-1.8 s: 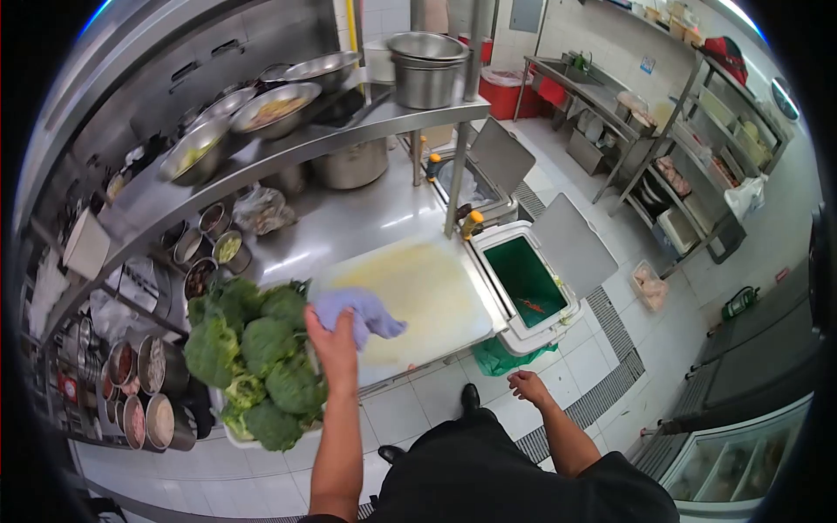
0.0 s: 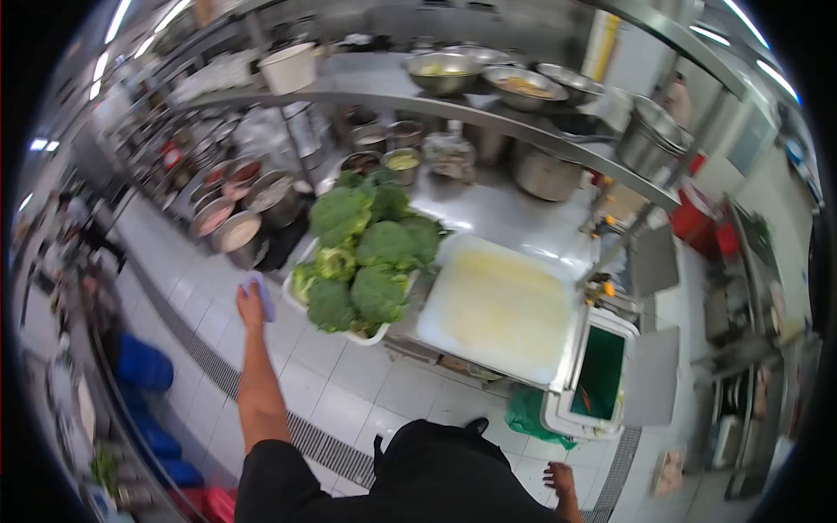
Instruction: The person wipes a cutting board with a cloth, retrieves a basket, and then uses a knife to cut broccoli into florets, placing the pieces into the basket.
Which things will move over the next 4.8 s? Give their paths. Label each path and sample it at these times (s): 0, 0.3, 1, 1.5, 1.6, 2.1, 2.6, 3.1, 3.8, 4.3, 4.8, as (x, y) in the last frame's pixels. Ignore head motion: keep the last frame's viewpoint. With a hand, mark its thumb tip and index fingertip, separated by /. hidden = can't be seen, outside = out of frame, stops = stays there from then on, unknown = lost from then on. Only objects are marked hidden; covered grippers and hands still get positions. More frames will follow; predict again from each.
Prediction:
light purple cloth: (262, 295) (302, 256) hidden hidden hidden hidden hidden hidden hidden hidden hidden
white perforated plastic basket: (727, 441) (727, 441) (727, 441) (727, 441) (727, 441) (727, 441) (727, 441) (725, 440) (730, 421) (714, 437) (644, 482)
left hand: (252, 280)/(248, 283) (250, 219)/(260, 207) (665, 404)/(652, 370) (720, 403)/(717, 385) (721, 417)/(720, 408) (701, 442)/(698, 437) (690, 434)/(682, 434) (706, 464)/(697, 467) (696, 468)/(688, 468) (693, 490)/(682, 482) outside/(607, 522)
right hand: (551, 463)/(547, 464) (567, 483)/(562, 488) outside (656, 518)/(659, 520) (658, 521)/outside outside (719, 462)/(718, 462) (719, 459)/(714, 463) (715, 454)/(713, 454) (724, 441)/(720, 437) (697, 431)/(693, 432)

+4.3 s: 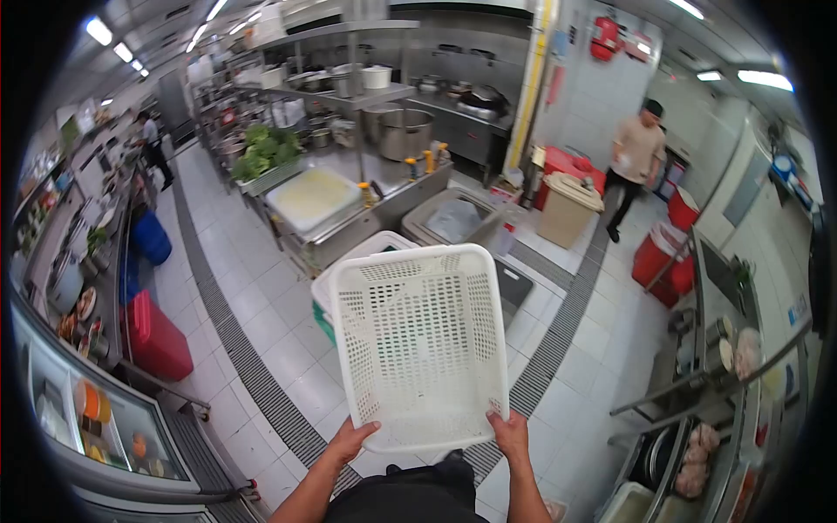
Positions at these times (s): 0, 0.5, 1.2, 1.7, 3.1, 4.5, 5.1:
white perforated plastic basket: (420, 346) (264, 257) (275, 190) (329, 154) (358, 155) stops
chef's knife with yellow-orange handle: (368, 194) (368, 194) (368, 194) (368, 194) (368, 194) (331, 236) (312, 186)
left hand: (374, 425)/(372, 405) (252, 330)/(251, 320) (241, 221)/(247, 214) (302, 160)/(308, 158) (304, 186)/(309, 185) (252, 133)/(249, 122) (263, 152)/(266, 149)
right hand: (490, 415)/(490, 409) (381, 306)/(377, 307) (301, 248)/(305, 249) (294, 270)/(300, 275) (319, 200)/(325, 203) (298, 258)/(307, 258) (302, 203)/(313, 195)

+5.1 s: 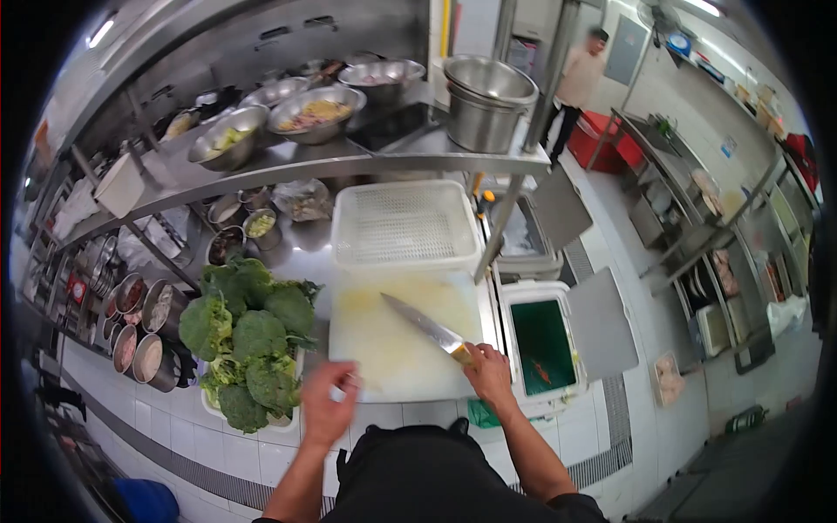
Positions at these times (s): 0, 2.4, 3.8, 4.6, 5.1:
left hand: (353, 379)/(352, 367) (317, 515)/(317, 512) outside outside outside
right hand: (466, 367)/(469, 344) (464, 447)/(466, 443) outside outside outside

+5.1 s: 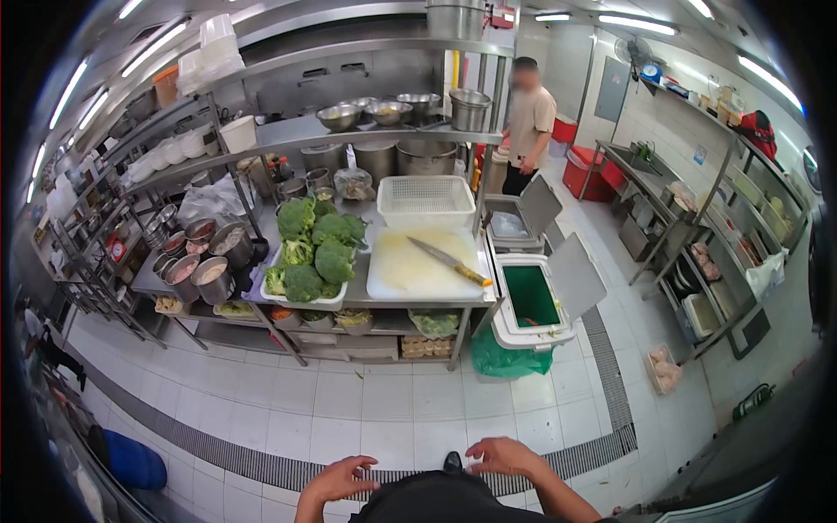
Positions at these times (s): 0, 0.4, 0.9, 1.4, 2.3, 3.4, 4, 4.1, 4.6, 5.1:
light purple cloth: (255, 282) (255, 282) (255, 282) (255, 282) (255, 282) (255, 282) (256, 273) (265, 275) (207, 350) (126, 280)
left hand: (380, 485)/(371, 461) (367, 410)/(354, 346) (372, 420)/(360, 379) (288, 334)/(283, 309) (341, 516)/(343, 522) (278, 484)/(283, 488) (197, 436)/(201, 440) (212, 459)/(217, 464) (173, 365)/(183, 369) (124, 272)/(127, 271)
right hand: (468, 469)/(470, 456) (470, 407)/(464, 350) (469, 409)/(467, 375) (476, 395)/(478, 380) (476, 437)/(478, 436) (310, 370)/(317, 373) (250, 274)/(254, 262) (257, 277)/(261, 267) (198, 331)/(203, 337) (218, 331)/(225, 333)

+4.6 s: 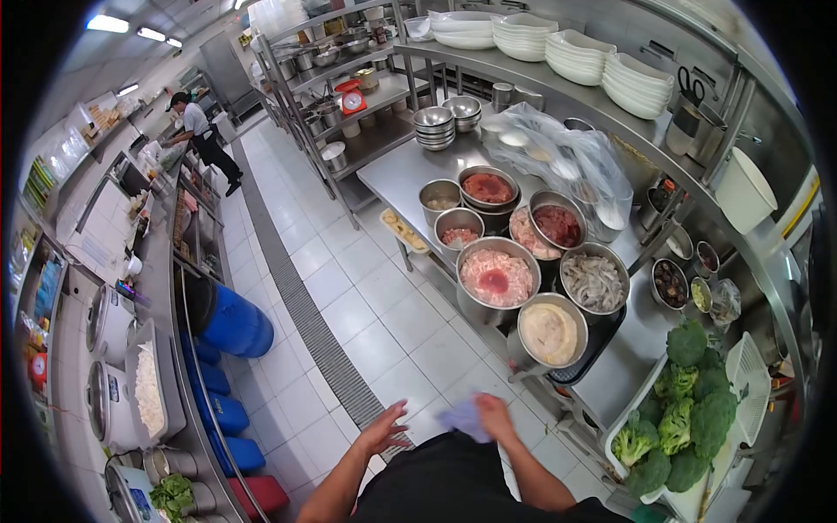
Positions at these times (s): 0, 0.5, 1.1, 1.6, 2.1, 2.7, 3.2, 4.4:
light purple cloth: (466, 418) (367, 205) (456, 168) (442, 254) (420, 374) (556, 430) (655, 415) hidden
left hand: (396, 407)/(406, 408) (368, 194)/(374, 192) (463, 178)/(471, 168) unknown
right hand: (474, 399)/(471, 398) (499, 402)/(501, 398) (473, 417)/(473, 426) unknown

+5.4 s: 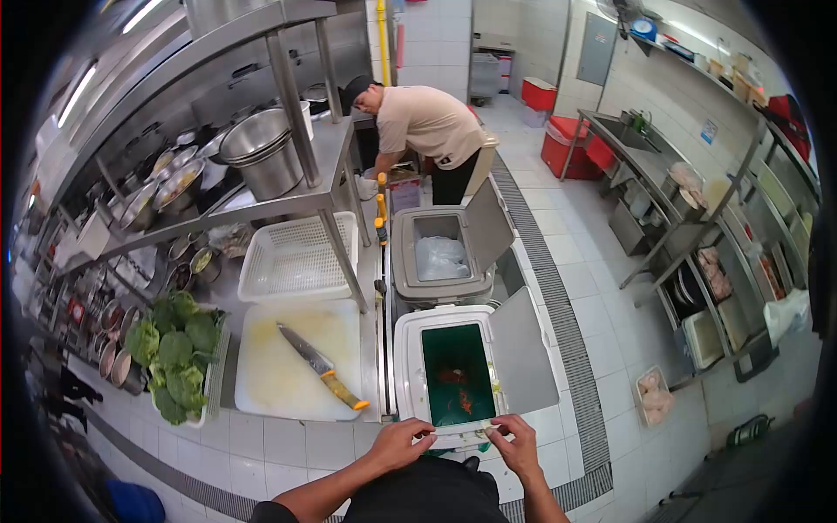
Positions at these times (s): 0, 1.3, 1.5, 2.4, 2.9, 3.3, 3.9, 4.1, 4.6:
left hand: (438, 443)/(435, 436) outside outside (282, 491)/(288, 495) (266, 460)/(270, 464) (267, 451)/(271, 456) (257, 504)/(260, 510) (275, 516)/(274, 518) (267, 446)/(269, 441)
right hand: (487, 434)/(492, 424) (488, 495)/(491, 493) (453, 506)/(457, 506) (433, 514)/(434, 516) (402, 519)/(407, 516) (399, 518)/(399, 516) (409, 505)/(415, 505) (409, 455)/(415, 453) (332, 392)/(331, 369)

